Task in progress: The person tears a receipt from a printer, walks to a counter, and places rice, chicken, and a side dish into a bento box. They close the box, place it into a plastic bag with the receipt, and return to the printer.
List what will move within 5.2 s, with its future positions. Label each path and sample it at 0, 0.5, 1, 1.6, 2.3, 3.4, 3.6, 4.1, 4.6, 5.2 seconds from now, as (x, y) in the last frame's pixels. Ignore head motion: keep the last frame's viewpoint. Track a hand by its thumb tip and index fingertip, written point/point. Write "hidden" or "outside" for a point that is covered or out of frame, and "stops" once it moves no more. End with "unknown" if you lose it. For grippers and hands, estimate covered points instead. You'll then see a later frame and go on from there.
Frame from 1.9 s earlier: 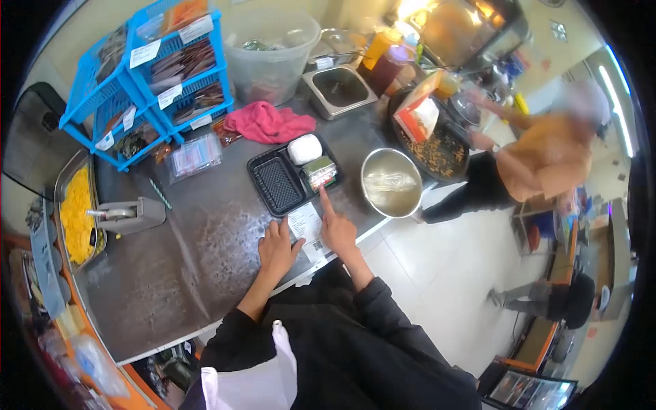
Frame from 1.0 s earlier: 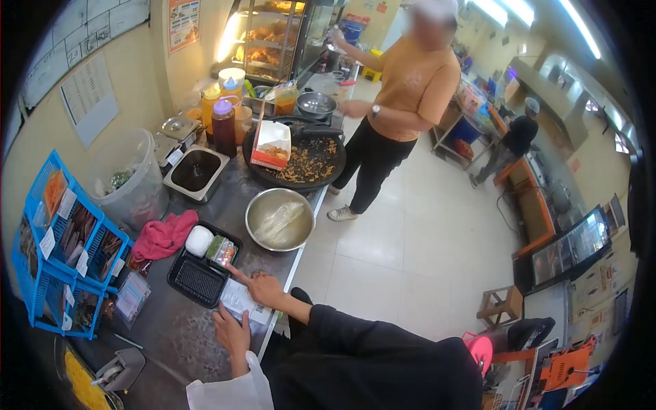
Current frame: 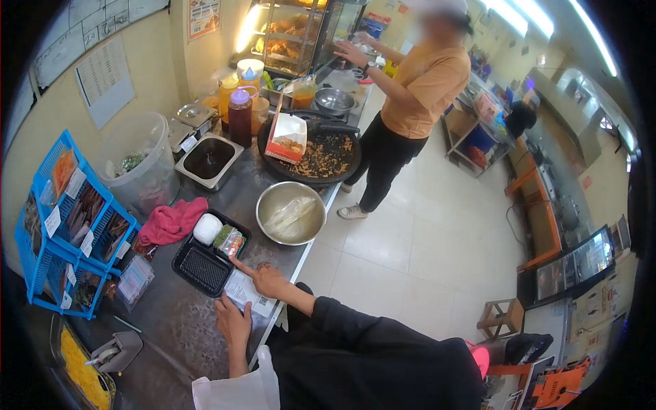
left hand: (248, 308)/(222, 294) (249, 307)/(223, 293) (249, 306)/(224, 292) (247, 306)/(231, 299) (262, 312)/(246, 308) (257, 315)/(243, 312) (253, 305)/(237, 301) (250, 321)/(238, 319) (348, 381)/(334, 382) outside
right hand: (259, 278)/(233, 257) (259, 277)/(234, 257) (261, 278)/(235, 256) (266, 282)/(240, 257) (256, 284)/(240, 259) (267, 290)/(247, 276) (267, 294)/(245, 284) (264, 297)/(244, 282) (258, 285)/(250, 272) outside

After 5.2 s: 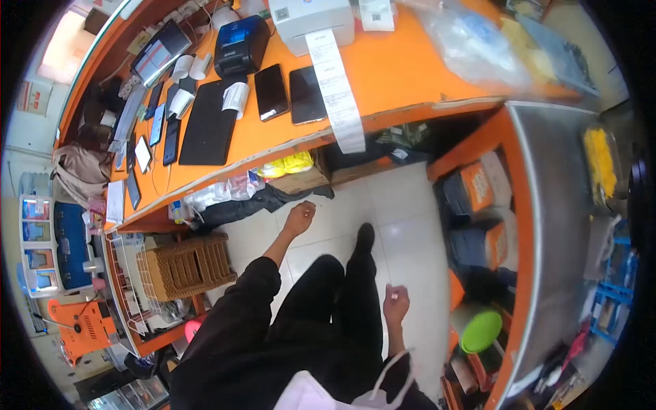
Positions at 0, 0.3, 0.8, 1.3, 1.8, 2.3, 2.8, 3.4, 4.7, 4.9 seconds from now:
orange Mang Katsu bento box: hidden hidden hidden (294, 158) (331, 135) (387, 252) outside (561, 377) (552, 326) (564, 324)
bundle of yellow plastic packets: (284, 165) (284, 165) (278, 165) (260, 171) (267, 166) (292, 171) (292, 171) hidden hidden hidden
left hand: (313, 208)/(312, 205) (296, 157)/(294, 148) (300, 155)/(299, 151) (261, 159)/(262, 156) (279, 143)/(278, 140) (358, 248)/(365, 239) outside/(461, 401) unknown
right hand: (390, 286)/(391, 292) (343, 172)/(347, 166) (316, 154)/(311, 148) (306, 152)/(305, 152) (356, 128)/(358, 126) (397, 271)/(401, 273) outside (523, 399)/(528, 403) (532, 342)/(545, 333) (551, 350)/(557, 343)

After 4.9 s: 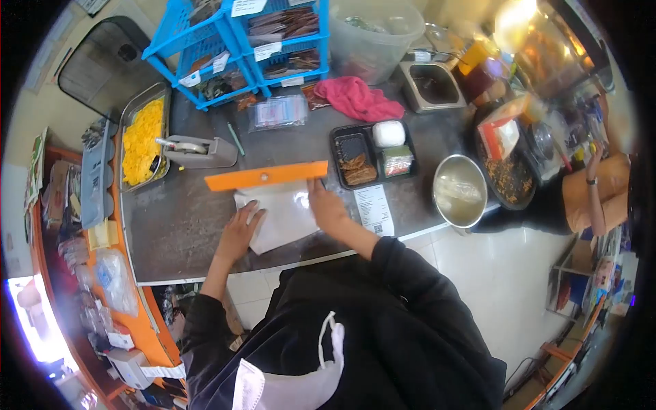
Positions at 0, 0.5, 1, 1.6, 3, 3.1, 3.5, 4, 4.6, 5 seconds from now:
black compartment food tray: (373, 154) (373, 154) (373, 154) (373, 154) (373, 154) (373, 154) (372, 153) (365, 135) (279, 218) (286, 198)
orange Mang Katsu bento box: (275, 203) (278, 199) (274, 199) (279, 198) (266, 191) (267, 186) (263, 184) (266, 182) (265, 157) (274, 156)
left hand: (256, 228)/(261, 212) (248, 217)/(252, 196) (264, 209)/(250, 192) (278, 214)/(281, 185) (261, 214)/(247, 181) (261, 215)/(245, 183) (257, 214)/(248, 185) (257, 213)/(246, 184) (236, 208)/(247, 188) (229, 199)/(243, 190)
right hand: (318, 199)/(312, 186) (314, 178)/(315, 168) (308, 174)/(311, 164) (303, 161)/(307, 160) (314, 175)/(313, 155) (313, 174)/(311, 153) (407, 140)/(412, 142) (408, 139)/(407, 134) (317, 183)/(313, 172) (322, 175)/(322, 165)

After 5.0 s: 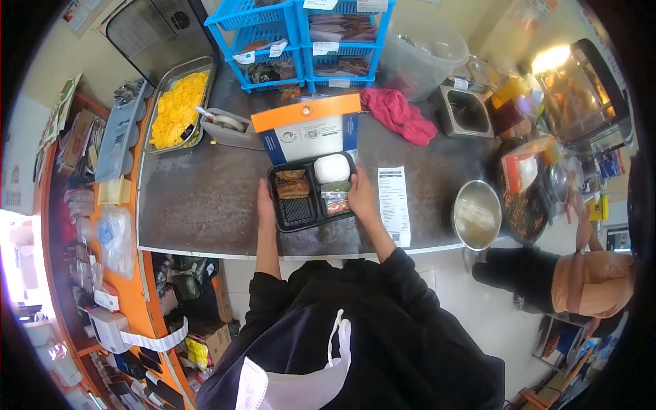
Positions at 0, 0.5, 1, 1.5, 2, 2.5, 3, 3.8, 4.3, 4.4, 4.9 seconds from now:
black compartment food tray: (314, 191) (343, 175) (379, 172) stops
white paper order receipt: (394, 206) (394, 206) (424, 207) (408, 222) (361, 231) stops
orange Mang Katsu bento box: (310, 149) (341, 139) (377, 137) stops
left hand: (258, 180)/(272, 175) (302, 150)/(298, 148) (345, 206)/(344, 196) (342, 213)/(341, 210) (338, 201)/(336, 199) (326, 210)/(335, 203) (333, 212)/(344, 206) (336, 205)/(339, 200) (330, 147)/(328, 145) (349, 107)/(336, 93) (336, 97)/(341, 80)
right hand: (354, 175)/(355, 166) (383, 178)/(387, 163) (421, 196)/(430, 184) (411, 227)/(425, 209) (370, 234)/(371, 210) (409, 215)/(406, 204) (376, 212)/(367, 205) (411, 212)/(415, 210) (431, 174)/(439, 166) (422, 133)/(439, 121) (437, 125)/(431, 110)

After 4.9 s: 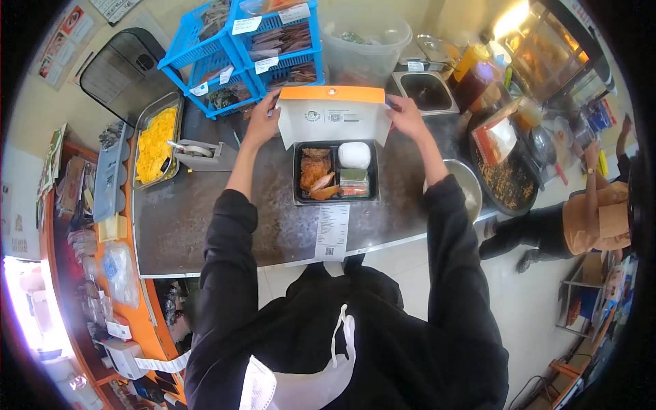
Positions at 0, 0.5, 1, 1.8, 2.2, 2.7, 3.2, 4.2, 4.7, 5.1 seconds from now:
orange Mang Katsu bento box: (334, 135) (337, 176) (336, 179) (335, 182) (333, 181) (330, 182) (330, 182) (332, 188) stops
left hand: (281, 109)/(283, 92) (287, 199)/(295, 198) (295, 210)/(298, 204) (304, 221)/(299, 207) (297, 220)/(294, 207) (298, 229)/(293, 215) (297, 216)/(295, 215) (297, 226)/(300, 225) stops
right hand: (388, 113)/(380, 99) (389, 198)/(377, 185) (367, 212)/(373, 192) (368, 217)/(374, 189) (365, 213)/(374, 190) (363, 212)/(373, 190) (367, 212)/(381, 186) (382, 206)/(379, 207) (383, 207)/(379, 210) (380, 207)/(379, 212)

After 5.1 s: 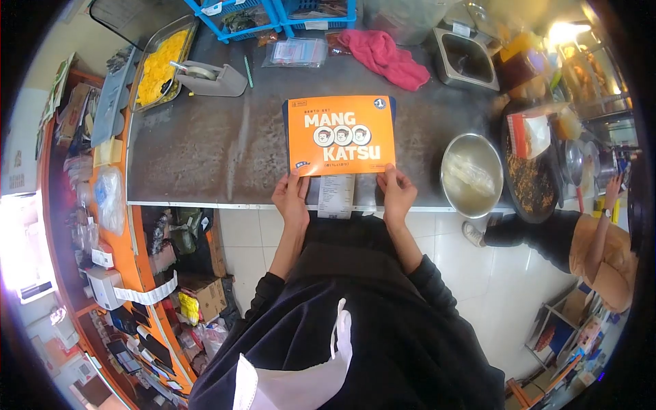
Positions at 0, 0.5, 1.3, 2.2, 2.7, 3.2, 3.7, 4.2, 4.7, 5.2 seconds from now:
orange Mang Katsu bento box: (341, 135) (339, 133) (306, 128) (329, 113) (332, 104) (334, 103) (329, 101) (309, 86) (273, 93) (273, 93)
left hand: (293, 170)/(294, 170) (304, 165)/(287, 162) (313, 153)/(294, 154) (308, 140)/(290, 145) (303, 121)/(285, 131) (303, 116)/(294, 126) (305, 129)/(303, 132) (283, 96)/(270, 105) (129, 200)/(124, 195) (114, 211)/(114, 213)
right hand: (391, 165)/(388, 171) (386, 159)/(393, 157) (214, 73)/(219, 65) (332, 117)/(332, 120) (345, 140)/(367, 148) (348, 140)/(364, 140) (349, 143)/(350, 137) (322, 134)/(328, 134) (132, 172)/(133, 168) (118, 199)/(115, 202)

